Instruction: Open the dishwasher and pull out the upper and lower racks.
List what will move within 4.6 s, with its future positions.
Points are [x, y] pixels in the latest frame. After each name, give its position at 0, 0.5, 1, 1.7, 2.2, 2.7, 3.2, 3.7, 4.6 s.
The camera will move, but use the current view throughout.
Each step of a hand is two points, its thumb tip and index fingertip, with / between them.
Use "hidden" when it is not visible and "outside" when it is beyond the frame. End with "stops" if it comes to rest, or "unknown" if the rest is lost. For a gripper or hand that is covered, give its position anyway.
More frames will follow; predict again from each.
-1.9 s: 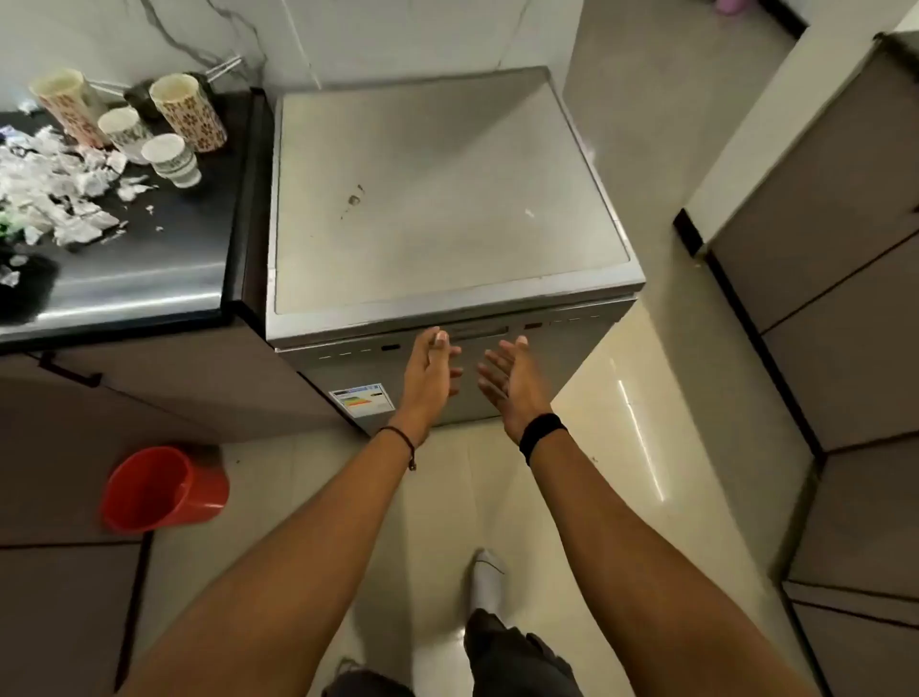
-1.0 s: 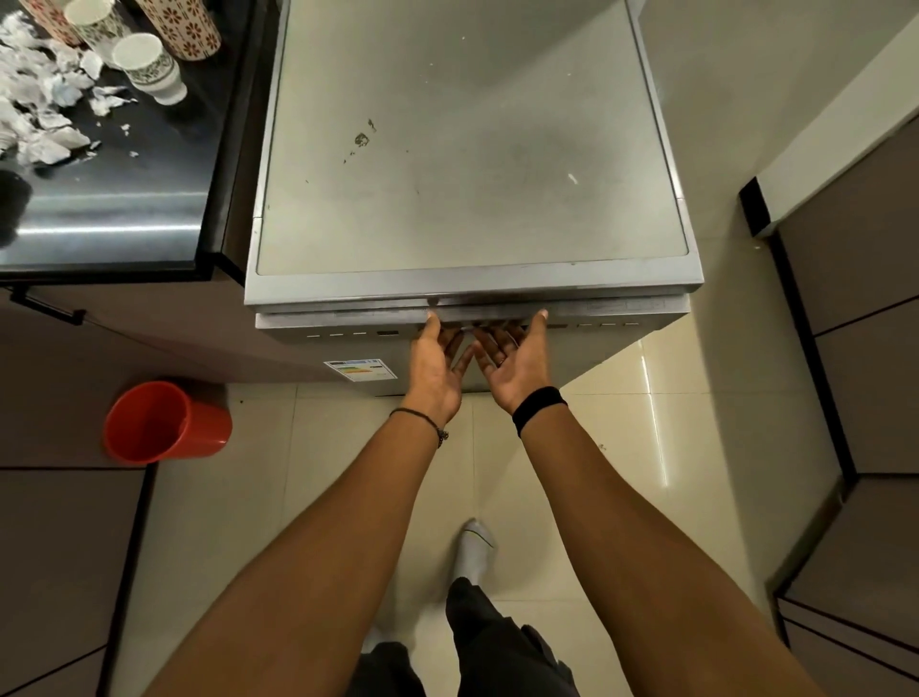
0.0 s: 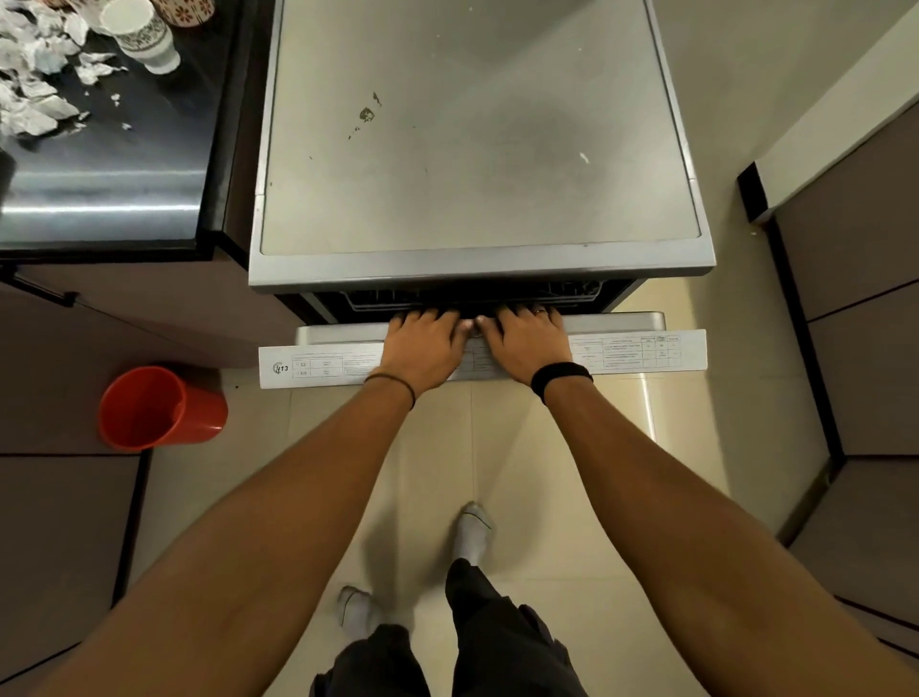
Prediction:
silver dishwasher door: [481, 345] [481, 447] [474, 482] [474, 475] stops
lower wire dishwasher rack: hidden [464, 323] [464, 323] [464, 323] [464, 323] [464, 323] [464, 323] [463, 312] [467, 412]
left hand: [464, 322]/[454, 325] [467, 482]/[467, 472] [471, 590]/[469, 557] [467, 590]/[464, 561] [468, 577]/[466, 548] [471, 478]/[468, 449] [457, 364]/[454, 339] [461, 345]/[459, 331] [465, 490]/[464, 480]
right hand: [485, 319]/[503, 325] [491, 477]/[493, 471] [487, 592]/[491, 569] [481, 587]/[485, 564] [482, 579]/[488, 552] [485, 477]/[496, 447] [473, 363]/[483, 335] [473, 351]/[477, 329] [483, 491]/[483, 477]

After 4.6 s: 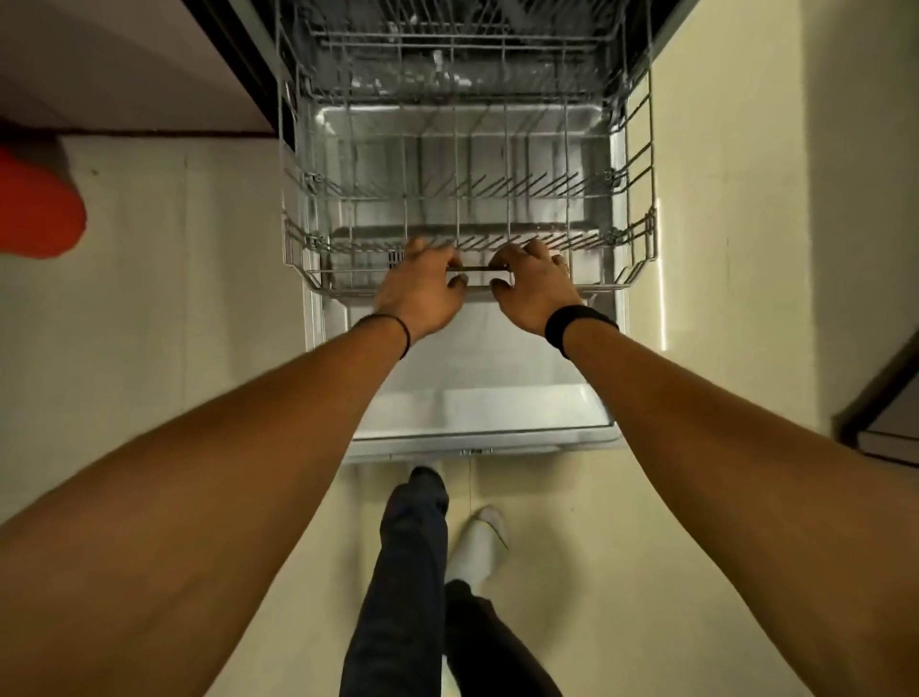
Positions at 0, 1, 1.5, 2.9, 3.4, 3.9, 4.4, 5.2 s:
lower wire dishwasher rack: [467, 151] [471, 242] stops
upper wire dishwasher rack: outside outside outside outside outside [493, 54] [539, 50] [539, 50]
left hand: [463, 276]/[460, 263] [484, 288]/[482, 244] outside [494, 72]/[479, 18] [500, 157]/[474, 125] [488, 462]/[465, 397] outside/[426, 525] unknown
right hand: [495, 283]/[493, 264] [540, 293]/[535, 263] outside [577, 72]/[595, 37] [586, 156]/[605, 118] [561, 461]/[587, 389] [692, 674]/[653, 515] unknown

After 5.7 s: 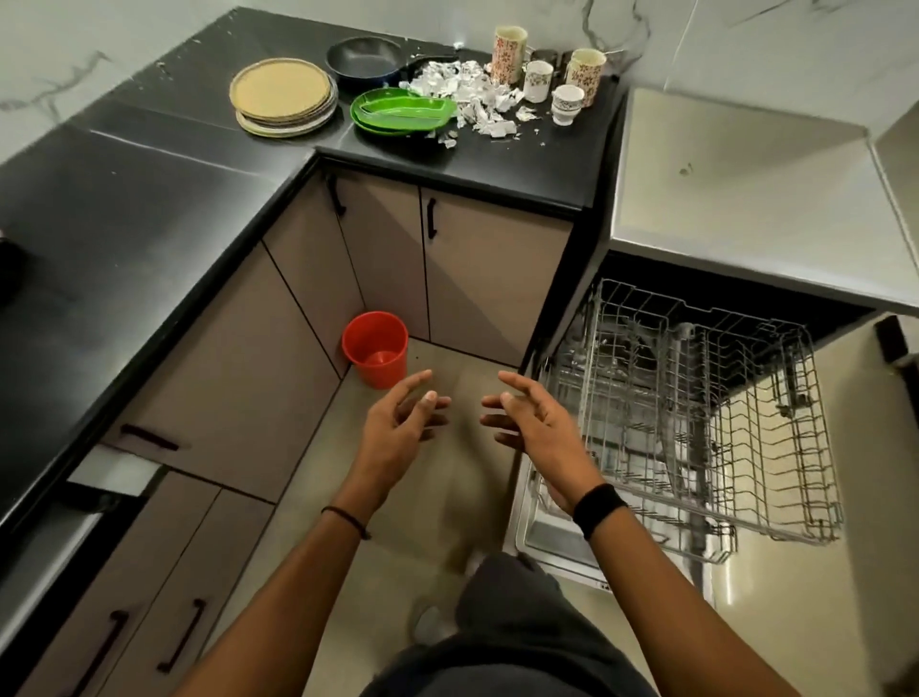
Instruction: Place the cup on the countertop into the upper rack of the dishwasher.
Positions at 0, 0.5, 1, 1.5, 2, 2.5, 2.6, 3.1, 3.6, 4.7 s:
small patterned cup: [537, 81] [537, 81] [537, 81] [537, 81] [537, 81] [537, 81] [537, 78] [535, 94] [553, 79] [675, 300]
small white stacked teacups: [567, 104] [567, 104] [567, 104] [567, 104] [567, 104] [567, 104] [568, 102] [567, 106] [590, 94] [685, 351]
left hand: [431, 396]/[431, 372] [443, 264]/[443, 250] [444, 168]/[444, 161] [419, 108]/[421, 106] [494, 65]/[498, 63] [542, 60]/[536, 48] [545, 65]/[534, 48] [547, 81]/[536, 62] [563, 65]/[557, 43] [667, 289]/[698, 270]
right hand: [508, 396]/[500, 376] [502, 256]/[497, 245] [495, 165]/[490, 158] [459, 96]/[457, 93] [525, 63]/[530, 59] [564, 84]/[588, 76] [560, 88]/[587, 79] [548, 91]/[574, 84] [569, 84]/[598, 73] [666, 325]/[710, 356]

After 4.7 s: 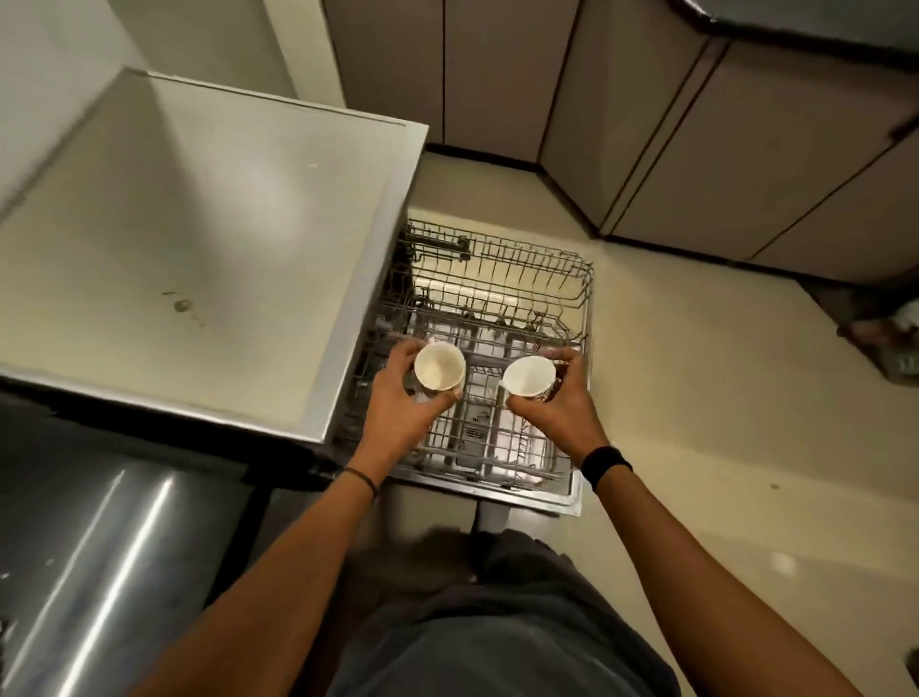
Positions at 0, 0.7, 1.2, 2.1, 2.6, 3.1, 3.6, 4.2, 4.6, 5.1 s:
small patterned cup: [438, 369] [461, 385] [472, 398] [463, 412] [464, 391] hidden hidden hidden hidden hidden
small white stacked teacups: [528, 379] [509, 385] [491, 402] [487, 408] [501, 389] [486, 394] stops
left hand: [462, 394]/[431, 348] [472, 388]/[461, 358] [471, 401]/[476, 370] [469, 411]/[466, 377] [485, 382]/[469, 352] [409, 364]/[396, 348] [82, 473]/[76, 451] outside outside outside
right hand: [507, 400]/[546, 358] [499, 399]/[511, 367] [494, 416]/[491, 382] [487, 421]/[491, 382] [498, 393]/[504, 368] [474, 362]/[468, 343] [183, 403]/[169, 386] outside outside outside

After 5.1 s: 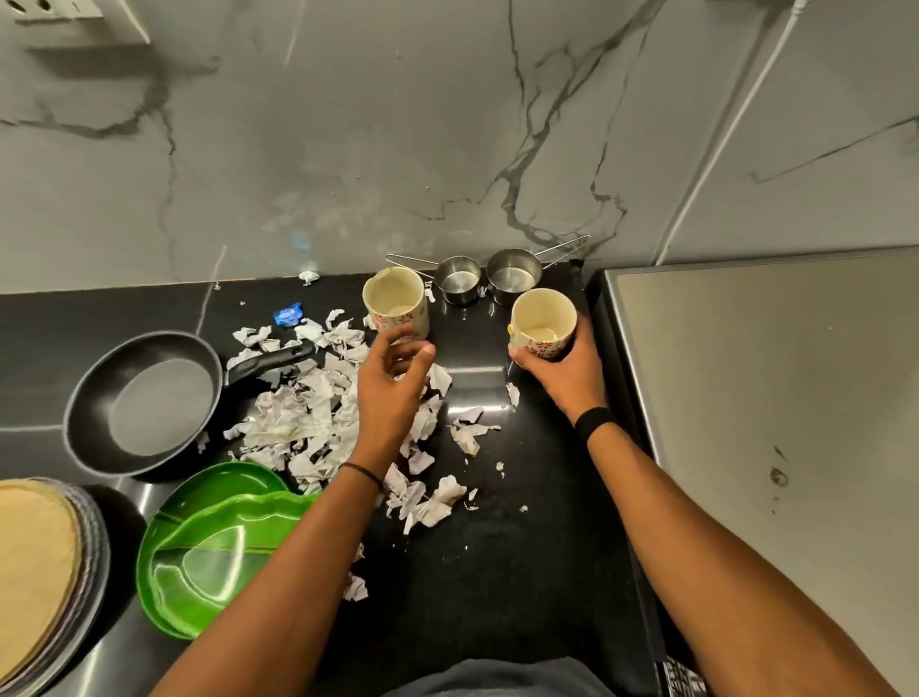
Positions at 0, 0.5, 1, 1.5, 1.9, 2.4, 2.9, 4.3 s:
cream mug with red flowers: [541, 325] [533, 360] [629, 405] outside outside outside outside outside
cream mug with red flowers: [396, 303] [397, 302] [509, 333] [806, 645] outside outside outside [788, 681]
left hand: [430, 349]/[416, 329] [430, 326]/[378, 288] [538, 375]/[503, 310] outside/[817, 613] outside outside outside outside/[821, 667]
right hand: [511, 352]/[554, 310] [500, 392]/[544, 338] [585, 432]/[653, 391] outside outside outside outside outside

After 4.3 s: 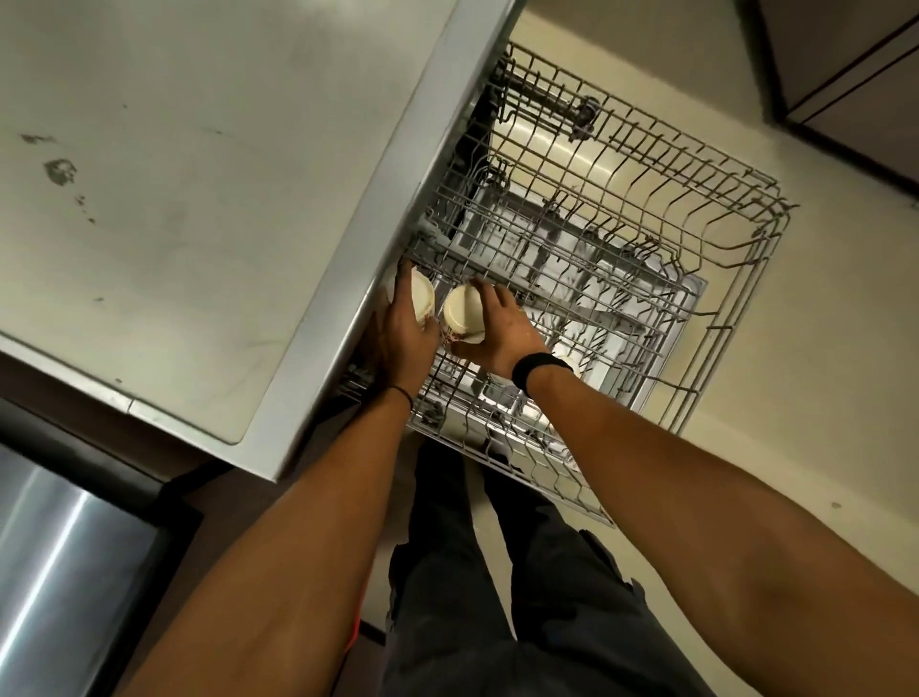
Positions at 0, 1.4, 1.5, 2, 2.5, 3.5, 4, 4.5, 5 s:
cream mug with red flowers: [416, 296] hidden hidden hidden hidden hidden hidden hidden [452, 325]
smaller steel measuring cup: outside outside outside outside outside outside outside [401, 286] [624, 171]
larger steel measuring cup: outside outside outside outside outside outside outside [640, 395] [801, 248]
left hand: [433, 316]/[404, 262] outside outside outside outside outside outside [439, 376]/[369, 264] [690, 193]/[695, 122]
right hand: [451, 351]/[475, 279] [75, 423]/[59, 362] outside outside outside outside outside [574, 427]/[715, 388] [784, 244]/[855, 209]

